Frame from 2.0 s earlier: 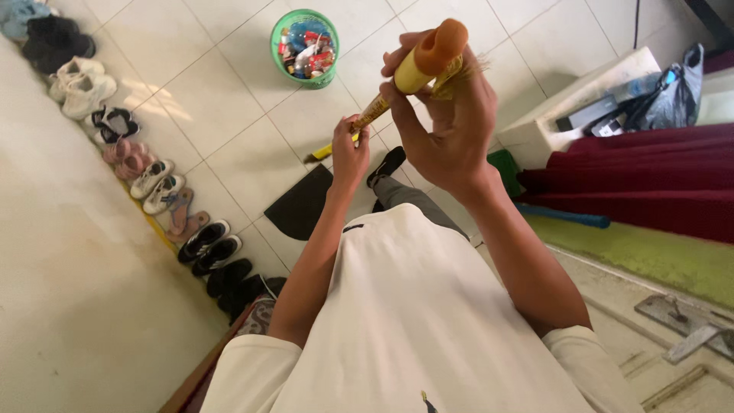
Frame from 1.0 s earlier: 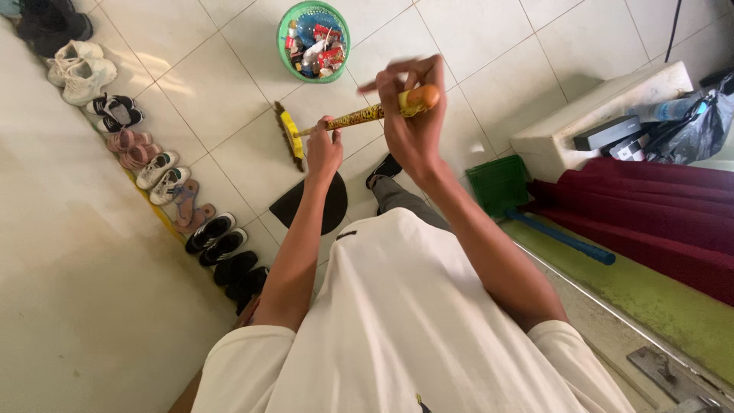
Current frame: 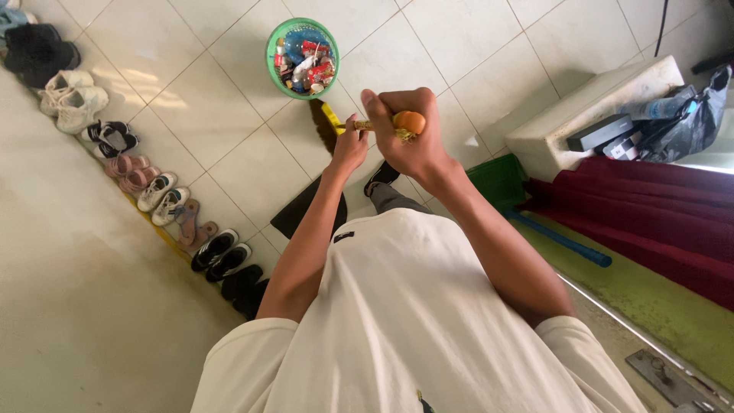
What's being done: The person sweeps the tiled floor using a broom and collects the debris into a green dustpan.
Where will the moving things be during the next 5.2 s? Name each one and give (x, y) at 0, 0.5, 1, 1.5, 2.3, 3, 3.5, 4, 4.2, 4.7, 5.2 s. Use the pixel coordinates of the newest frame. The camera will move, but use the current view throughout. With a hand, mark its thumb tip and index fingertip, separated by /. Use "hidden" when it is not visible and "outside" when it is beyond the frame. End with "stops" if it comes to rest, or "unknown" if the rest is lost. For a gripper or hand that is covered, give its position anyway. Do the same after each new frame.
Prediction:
yellow broom with orange-capped handle: (358, 125) (383, 111) (387, 98) (380, 105) (427, 92) (404, 89) (352, 111) (351, 112) (363, 112) (405, 102) (439, 95)
left hand: (366, 127)/(354, 111) (384, 98)/(363, 94) (379, 113)/(368, 106) (368, 119)/(354, 109) (422, 105)/(418, 96) (392, 118)/(378, 100) (343, 127)/(333, 119) (356, 126)/(335, 111) (363, 124)/(345, 110) (399, 113)/(386, 91) (436, 103)/(430, 92)
right hand: (368, 93)/(390, 131) (363, 88)/(399, 118) (424, 13)/(437, 73) (426, 35)/(426, 81) (426, 62)/(443, 90) (417, 26)/(440, 81) (382, 35)/(398, 87) (387, 59)/(399, 97) (403, 59)/(412, 95) (456, 49)/(460, 87) (475, 63)/(478, 91)

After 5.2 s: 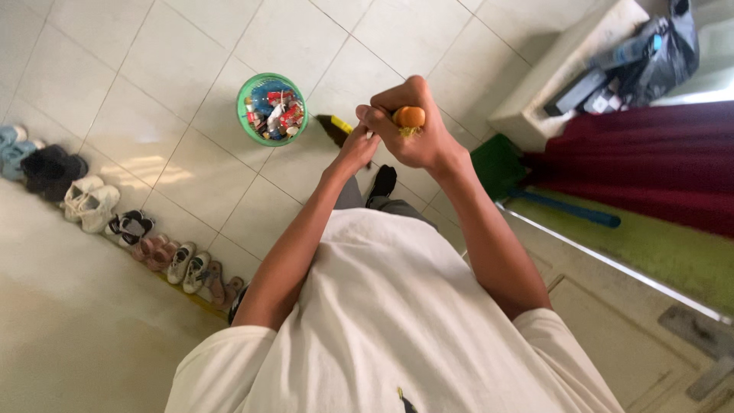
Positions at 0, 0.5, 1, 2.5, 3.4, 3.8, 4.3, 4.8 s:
yellow broom with orange-capped handle: (373, 128) (371, 127) (370, 137) (418, 271) (445, 340) (429, 302) (420, 275) (399, 271)
left hand: (384, 128)/(378, 118) (385, 126)/(380, 118) (371, 144)/(376, 120) (423, 272)/(447, 260) (450, 403)/(466, 398) (451, 361)/(431, 346) (441, 332)/(420, 331) (427, 335)/(391, 333)
right hand: (368, 113)/(384, 132) (356, 128)/(374, 138) (415, 116)/(434, 109) (412, 260)/(425, 260) (444, 309)/(459, 298) (432, 276)/(443, 284) (408, 259)/(414, 247) (381, 233)/(384, 237)

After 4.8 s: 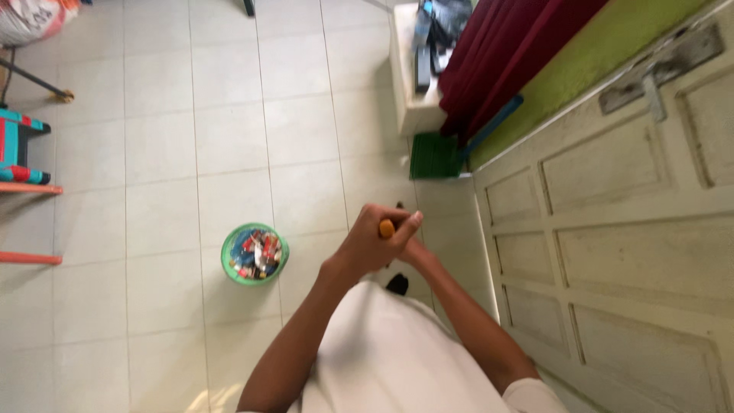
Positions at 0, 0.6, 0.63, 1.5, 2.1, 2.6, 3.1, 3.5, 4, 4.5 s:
yellow broom with orange-capped handle: (391, 228) (403, 227) (404, 227) (452, 200) (430, 210) (404, 212) (357, 194) (318, 185) (271, 172) (300, 165)
left hand: (416, 218)/(400, 244) (427, 223)/(402, 251) (426, 222)/(404, 250) (452, 196)/(439, 215) (432, 199)/(432, 212) (411, 199)/(405, 221) (355, 173)/(355, 193) (305, 152)/(296, 180) (261, 141)/(247, 170) (273, 131)/(279, 157)
right hand: (371, 233)/(377, 235) (390, 230)/(392, 230) (392, 230)/(395, 228) (443, 207)/(447, 206) (418, 217)/(424, 217) (395, 220)/(399, 220) (354, 205)/(359, 211) (327, 191)/(329, 204) (294, 180)/(295, 189) (313, 173)/(321, 181)

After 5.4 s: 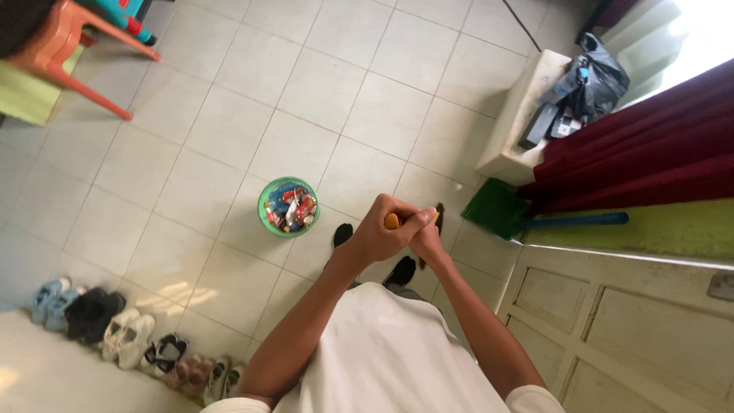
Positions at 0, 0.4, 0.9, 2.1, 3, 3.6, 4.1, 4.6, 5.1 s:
yellow broom with orange-capped handle: (411, 223) (400, 221) (392, 220) (379, 194) (326, 161) (295, 144) (307, 150) (311, 143) (305, 151)
left hand: (430, 214)/(424, 227) (422, 217)/(411, 227) (422, 219)/(395, 241) (366, 165)/(361, 165) (310, 120)/(292, 140) (279, 107)/(263, 131) (296, 114)/(284, 135) (295, 112)/(275, 134) (283, 116)/(268, 140)
right hand: (398, 222)/(398, 221) (385, 222)/(389, 221) (411, 194)/(399, 212) (385, 200)/(385, 195) (342, 183)/(342, 177) (307, 150)/(313, 151) (329, 152)/(326, 153) (321, 153)/(323, 148) (320, 155)/(321, 152)

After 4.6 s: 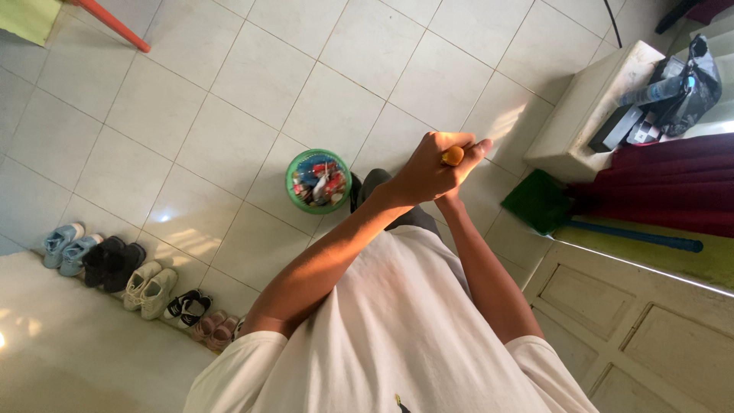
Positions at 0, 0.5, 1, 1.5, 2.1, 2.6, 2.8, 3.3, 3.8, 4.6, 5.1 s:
yellow broom with orange-capped handle: (448, 158) (440, 167) (439, 169) (427, 170) (409, 156) (414, 173) (413, 218) (368, 256) (342, 262) (306, 217) (316, 155)
left hand: (487, 145)/(448, 163) (475, 150)/(442, 171) (471, 154)/(434, 174) (457, 153)/(431, 175) (438, 137)/(402, 159) (461, 186)/(413, 193) (463, 247)/(412, 242) (385, 308)/(355, 298) (354, 305)/(326, 298) (318, 257)/(298, 253) (314, 126)/(274, 132)
right hand: (432, 157)/(432, 150) (428, 158)/(427, 154) (418, 161)/(416, 163) (437, 154)/(422, 160) (415, 144)/(405, 152) (419, 164)/(405, 164) (444, 215)/(418, 224) (376, 237)/(383, 227) (345, 238)/(355, 229) (334, 201)/(329, 196) (326, 183)/(326, 168)

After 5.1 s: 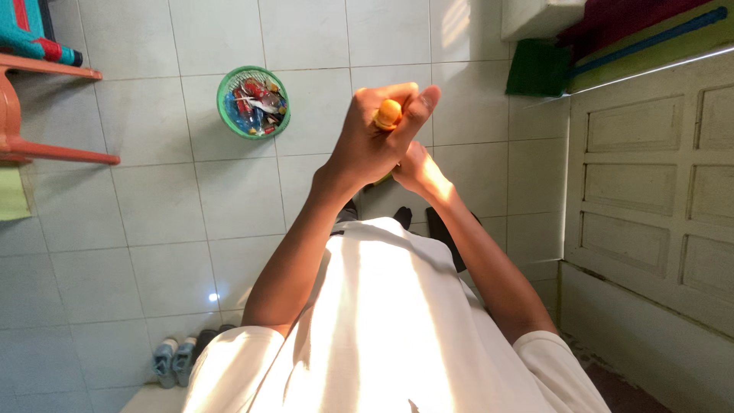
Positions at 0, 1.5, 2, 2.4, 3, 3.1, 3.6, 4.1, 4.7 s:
yellow broom with orange-capped handle: (392, 135) (455, 69) (478, 86) (467, 49) (457, 49) (457, 49) (436, 45) (424, 40) (466, 86)
left hand: (431, 96)/(386, 127) (513, 16)/(464, 55) (527, 10)/(493, 51) outside/(481, 14) outside outside outside/(451, 2) outside/(455, 18) (554, 48)/(513, 84)
right hand: (391, 161)/(383, 148) (437, 86)/(442, 90) (453, 109)/(451, 105) (436, 78)/(434, 71) (434, 83)/(431, 77) (431, 83)/(430, 77) (414, 70)/(412, 62) (425, 29)/(420, 50) (456, 78)/(435, 80)

